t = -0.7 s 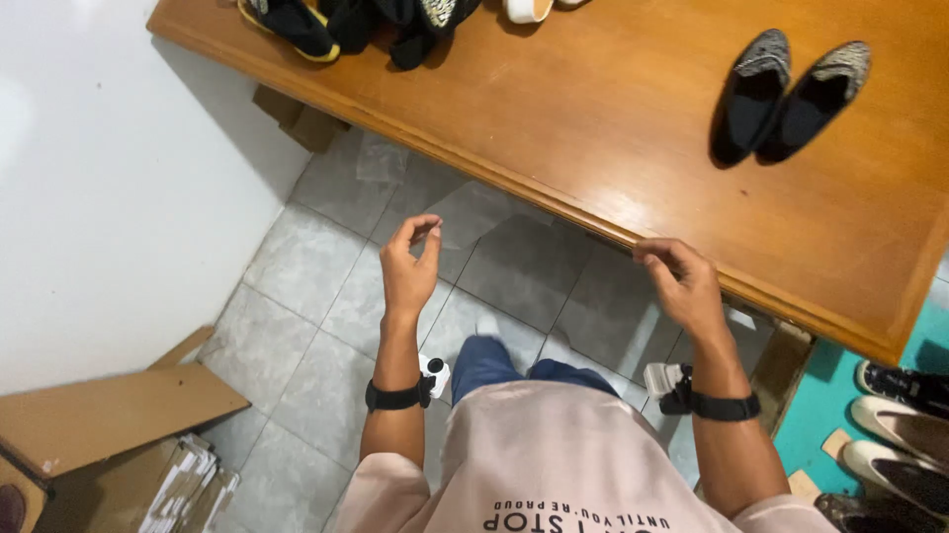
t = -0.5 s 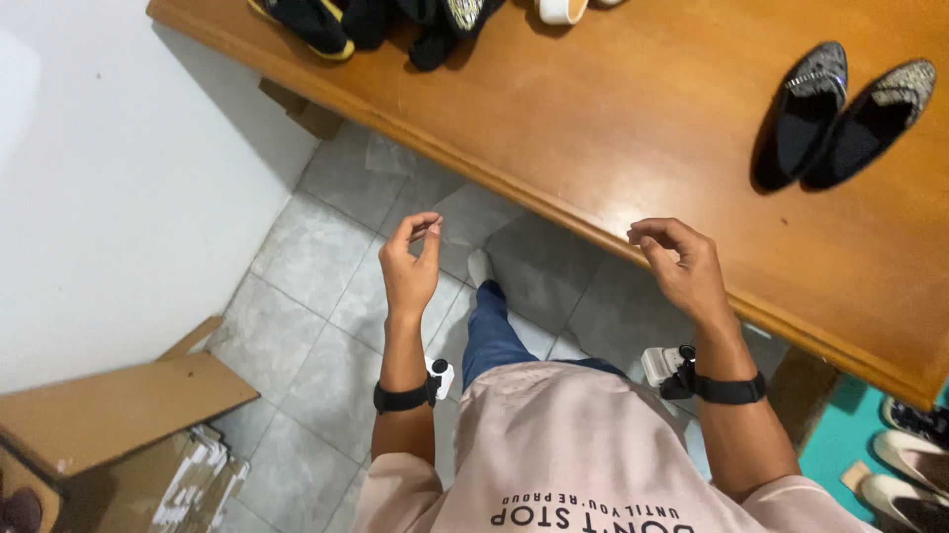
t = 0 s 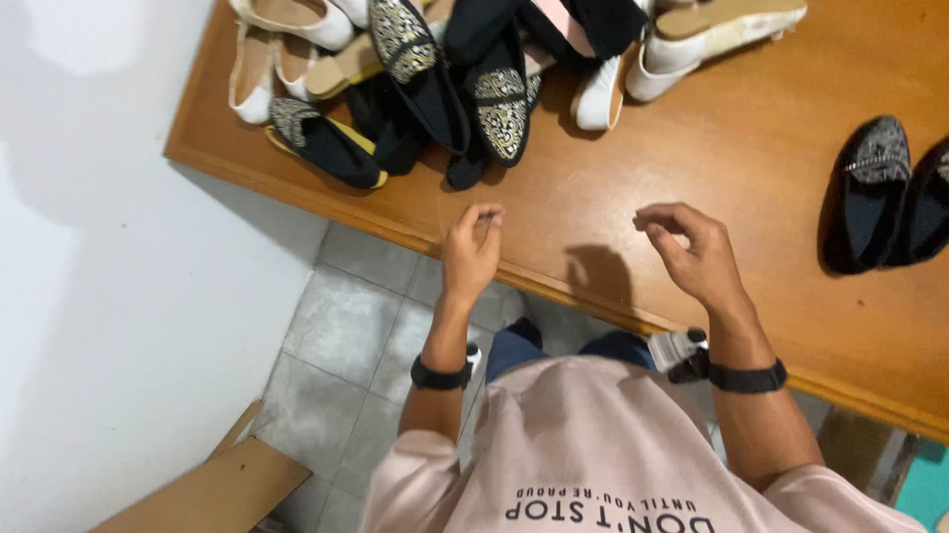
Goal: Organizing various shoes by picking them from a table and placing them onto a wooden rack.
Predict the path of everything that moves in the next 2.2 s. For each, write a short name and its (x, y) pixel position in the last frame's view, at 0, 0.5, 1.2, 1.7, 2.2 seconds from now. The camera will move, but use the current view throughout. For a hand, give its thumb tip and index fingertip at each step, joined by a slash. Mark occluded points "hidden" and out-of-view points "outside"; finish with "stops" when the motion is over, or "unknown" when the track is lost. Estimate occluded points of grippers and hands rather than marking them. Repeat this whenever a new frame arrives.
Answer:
cream ballet flat with white toe and bow: (730, 25) (730, 25) (821, 38) (784, 111) (803, 144)
white ballet flat with bow: (664, 59) (664, 59) (719, 32) (713, 83) (727, 168)
left hand: (498, 222)/(499, 215) (627, 115)/(630, 106) (677, 118)/(677, 74) (680, 166)/(672, 153) (688, 198)/(672, 199)
right hand: (650, 230)/(643, 220) (719, 76)/(726, 64) (811, 24)/(813, 19) (778, 131)/(787, 128) (792, 198)/(808, 175)

